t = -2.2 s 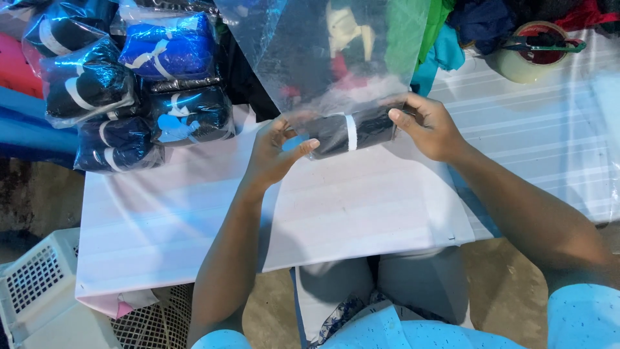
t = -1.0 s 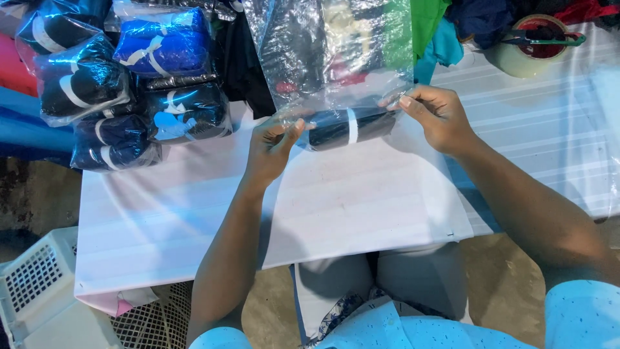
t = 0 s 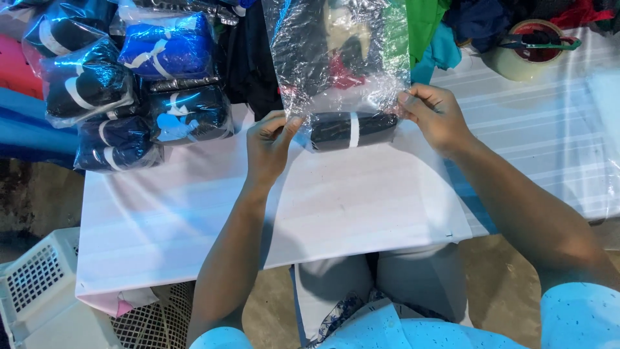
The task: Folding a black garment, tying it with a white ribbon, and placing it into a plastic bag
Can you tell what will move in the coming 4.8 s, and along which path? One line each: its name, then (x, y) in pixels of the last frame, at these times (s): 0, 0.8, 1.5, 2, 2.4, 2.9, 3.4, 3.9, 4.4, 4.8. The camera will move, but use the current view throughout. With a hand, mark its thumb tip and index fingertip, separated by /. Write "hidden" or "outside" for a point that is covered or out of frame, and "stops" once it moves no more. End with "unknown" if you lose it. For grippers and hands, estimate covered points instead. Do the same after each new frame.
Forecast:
black ribbon-tied garment roll in clear plastic bag: (353, 127) (353, 131) (348, 132) (348, 135) (345, 130) (341, 138) (345, 145) (342, 139) (347, 140) (350, 136)
right hand: (401, 96)/(398, 110) (403, 103)/(394, 105) (393, 115)/(390, 126) (389, 110)/(385, 122) (393, 111)/(386, 116) (381, 102)/(373, 115) (381, 110)/(362, 113) (375, 130)/(362, 125) (373, 134)/(367, 133) (387, 109)/(382, 119)

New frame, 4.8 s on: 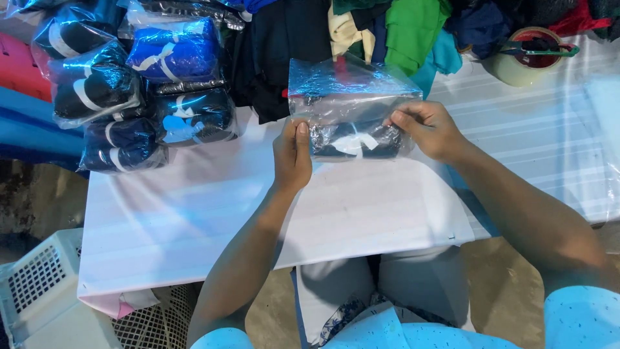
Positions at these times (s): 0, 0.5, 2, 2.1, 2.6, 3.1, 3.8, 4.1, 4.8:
black ribbon-tied garment roll in clear plastic bag: (355, 139) (353, 134) (355, 127) (354, 127) (353, 130) (356, 130) (352, 136) (355, 134) (354, 121)
left hand: (297, 124)/(311, 135) (298, 123)/(310, 134) (321, 134)/(323, 127) (323, 135)/(324, 129) (321, 128)/(323, 122) (331, 134)/(335, 130) (320, 129)/(325, 126) (326, 132)/(332, 120) (326, 138)/(335, 118)
right hand: (390, 112)/(386, 123) (388, 118)/(386, 119) (397, 111)/(390, 112) (396, 116)/(390, 118) (389, 136)/(384, 131) (393, 117)/(385, 117) (393, 118)/(387, 121) (393, 116)/(386, 117) (387, 129)/(388, 114)

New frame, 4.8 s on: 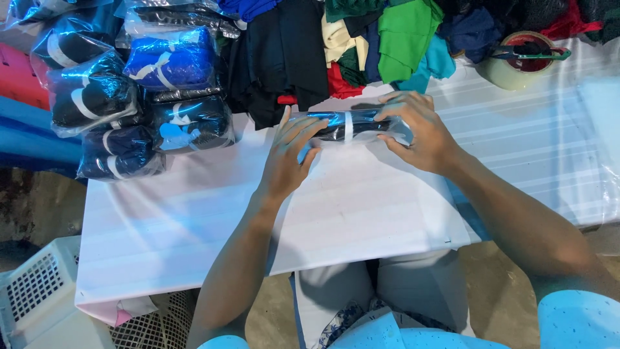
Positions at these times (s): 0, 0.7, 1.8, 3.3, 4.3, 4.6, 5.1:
black ribbon-tied garment roll in clear plastic bag: (348, 126) (349, 131) (349, 135) (348, 132) (310, 167) (311, 173) (297, 200)
left hand: (320, 143)/(328, 123) (326, 148)/(321, 145) (330, 171)/(341, 145) (346, 143)/(368, 110) (327, 174)/(323, 138) (327, 181)/(330, 173) (292, 220)/(288, 180)
right hand: (380, 133)/(380, 119) (380, 141)/(387, 143) (386, 149)/(380, 141) (351, 224)/(337, 173) (347, 214)/(340, 195) (344, 217)/(337, 191) (355, 167)/(325, 168)

